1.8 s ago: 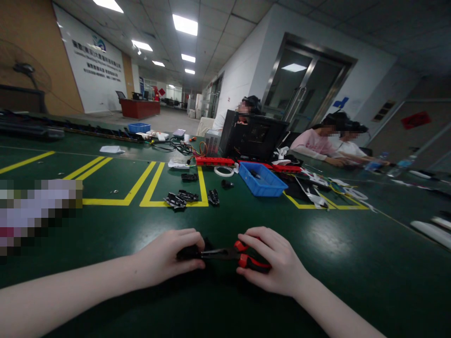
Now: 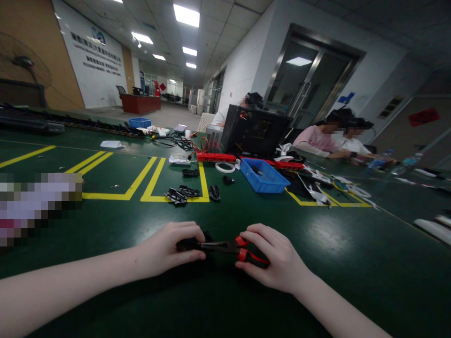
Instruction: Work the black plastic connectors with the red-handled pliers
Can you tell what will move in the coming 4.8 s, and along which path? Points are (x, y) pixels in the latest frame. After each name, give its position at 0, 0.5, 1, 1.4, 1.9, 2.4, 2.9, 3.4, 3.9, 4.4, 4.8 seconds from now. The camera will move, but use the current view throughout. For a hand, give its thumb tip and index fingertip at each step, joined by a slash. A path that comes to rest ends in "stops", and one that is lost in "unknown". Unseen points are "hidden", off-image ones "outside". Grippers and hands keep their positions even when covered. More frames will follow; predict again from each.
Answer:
black plastic connector: (193, 244) (194, 246) (194, 249) (195, 249) (194, 248) (194, 250) (194, 250) (194, 252) stops
left hand: (206, 252)/(202, 250) (201, 263)/(212, 226) (205, 270)/(211, 245) (207, 266)/(202, 251) (203, 265)/(201, 248) (206, 265)/(201, 251) (207, 266)/(202, 252) (207, 268)/(202, 254) stops
right hand: (239, 262)/(240, 236) (236, 266)/(238, 242) (240, 265)/(241, 241) (240, 265)/(240, 242) (236, 269)/(237, 250) (235, 267)/(233, 239) (234, 267)/(235, 240) (237, 266)/(235, 239) (237, 269)/(235, 246) stops

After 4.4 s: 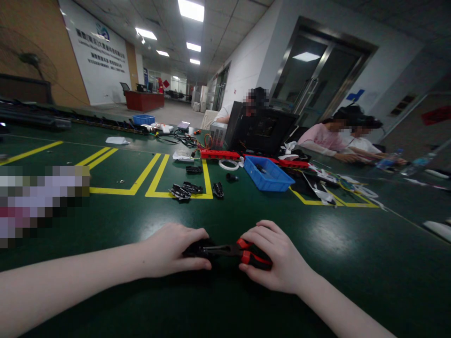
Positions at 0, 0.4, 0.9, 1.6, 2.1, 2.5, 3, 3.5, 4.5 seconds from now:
left hand: (211, 266)/(207, 249) (211, 265)/(206, 251) (210, 266)/(207, 250) (209, 266)/(206, 250) (208, 266)/(206, 250) (208, 266)/(206, 249) (208, 263)/(212, 243) (204, 263)/(214, 231) (201, 254)/(201, 253)
right hand: (243, 264)/(241, 244) (242, 265)/(239, 244) (243, 262)/(240, 242) (244, 260)/(243, 234) (241, 264)/(240, 241) (242, 264)/(241, 239) (245, 259)/(243, 234) stops

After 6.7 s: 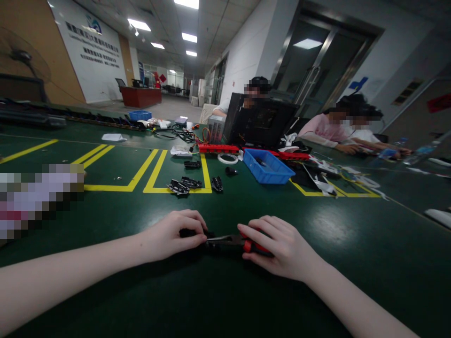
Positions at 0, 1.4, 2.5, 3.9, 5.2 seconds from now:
left hand: (206, 237)/(204, 245) (203, 245)/(209, 242) (203, 243)/(210, 240) (204, 241)/(211, 238) (203, 241)/(210, 242)

